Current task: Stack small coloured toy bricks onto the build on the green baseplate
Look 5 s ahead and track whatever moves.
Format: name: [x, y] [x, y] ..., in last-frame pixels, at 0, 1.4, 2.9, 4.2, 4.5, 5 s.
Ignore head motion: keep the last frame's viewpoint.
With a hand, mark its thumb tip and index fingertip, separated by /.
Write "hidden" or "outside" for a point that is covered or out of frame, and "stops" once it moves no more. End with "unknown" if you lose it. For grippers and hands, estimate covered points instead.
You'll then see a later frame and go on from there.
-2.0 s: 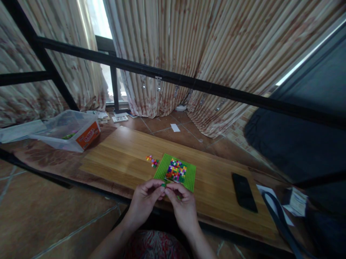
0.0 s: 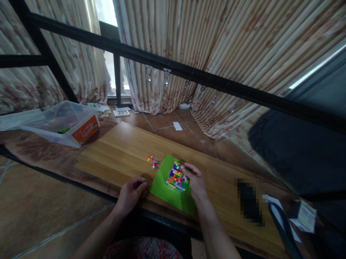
small green brick: hidden [169, 196] [180, 167] [179, 165] hidden hidden
small yellow brick: hidden [168, 203] hidden hidden [159, 187] [177, 194]
left hand: [149, 184]/[147, 183] [169, 203]/[169, 197] [151, 185]/[148, 188] [153, 186]/[150, 190] [162, 185]/[160, 186] [178, 195]/[176, 187]
right hand: [183, 169]/[184, 165] [173, 198]/[166, 191] [181, 170]/[177, 171] [181, 166]/[179, 165] [191, 169]/[188, 165] [179, 197]/[173, 191]

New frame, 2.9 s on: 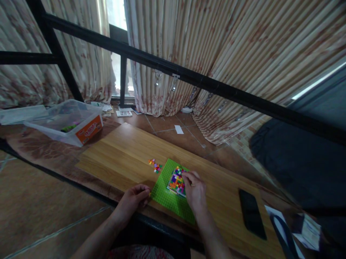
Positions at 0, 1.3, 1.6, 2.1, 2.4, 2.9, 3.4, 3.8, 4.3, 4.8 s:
small yellow brick: hidden hidden [162, 193] [181, 201] [192, 198] [190, 181] [186, 176] hidden hidden hidden
left hand: [153, 190]/[150, 192] [155, 191]/[152, 195] [165, 191]/[163, 191] [182, 203]/[179, 195] [182, 206]/[179, 200] [160, 171]/[160, 158] [162, 169]/[164, 169] [161, 169]/[163, 170] [161, 169]/[163, 171] [159, 172]/[160, 174]
right hand: [184, 175]/[179, 176] [183, 171]/[181, 170] [195, 175]/[191, 170] [182, 205]/[176, 198] [194, 203]/[191, 198] [193, 182]/[188, 179] [187, 177]/[184, 173] [189, 173]/[187, 171] [186, 173]/[184, 172] [197, 182]/[191, 179]

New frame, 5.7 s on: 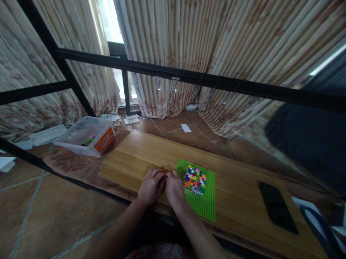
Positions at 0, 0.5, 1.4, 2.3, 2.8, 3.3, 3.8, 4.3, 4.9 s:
small pink brick: hidden hidden hidden hidden [163, 179] [164, 181] [198, 183] [202, 172] [202, 171]
left hand: [164, 180]/[166, 179] [164, 179]/[165, 180] [165, 178]/[165, 178] [163, 181]/[166, 176] [153, 183]/[156, 164] [158, 181]/[160, 168] [160, 181]/[162, 171] stops
right hand: [170, 177]/[163, 180] [189, 192]/[185, 190] [202, 170]/[199, 169] [204, 171]/[203, 167] [167, 180]/[160, 181] [166, 182]/[162, 184] [200, 186]/[196, 183] [202, 173]/[201, 171] [201, 172]/[202, 168]

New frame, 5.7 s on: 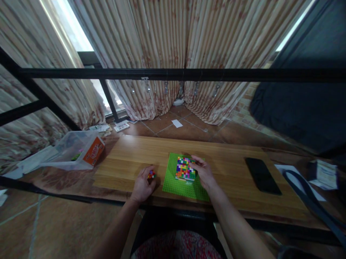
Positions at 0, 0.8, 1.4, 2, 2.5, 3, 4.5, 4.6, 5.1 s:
right hand: [189, 163]/[191, 157] [159, 177]/[154, 179] [157, 175]/[153, 177] [191, 165]/[190, 164] [189, 164]/[191, 160] [188, 163]/[190, 160] [155, 176]/[149, 176] [155, 176]/[150, 176] [154, 171]/[152, 172]

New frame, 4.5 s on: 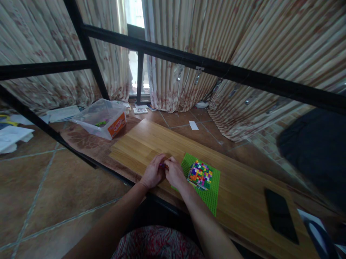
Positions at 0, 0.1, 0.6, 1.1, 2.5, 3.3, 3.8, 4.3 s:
small purple brick: hidden hidden hidden [216, 176] [209, 168] [209, 167] [209, 167] hidden
left hand: [161, 168]/[168, 156] [160, 169]/[168, 157] [164, 172]/[170, 160] [170, 173]/[175, 164] [171, 171]/[174, 167] stops
right hand: [167, 168]/[161, 166] [167, 168]/[162, 166] [169, 163]/[167, 164] [219, 176]/[214, 172] [210, 171]/[207, 167] [209, 170]/[206, 167] [207, 170]/[204, 166] [210, 167]/[204, 168]

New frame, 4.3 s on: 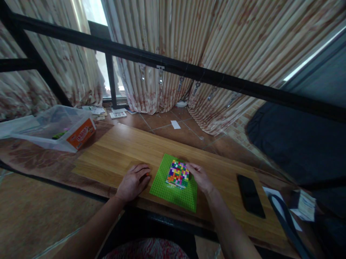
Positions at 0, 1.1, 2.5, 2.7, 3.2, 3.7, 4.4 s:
left hand: [149, 177]/[152, 172] [141, 179]/[149, 167] [140, 176]/[148, 168] [140, 176]/[148, 168] [140, 176]/[147, 168] [140, 176]/[147, 168] [133, 168]/[136, 159]
right hand: [187, 166]/[182, 167] [196, 166]/[192, 166] [193, 169]/[191, 168] [188, 166]/[188, 165] [186, 166]/[186, 165] [186, 167]/[186, 166] [162, 182]/[158, 179]

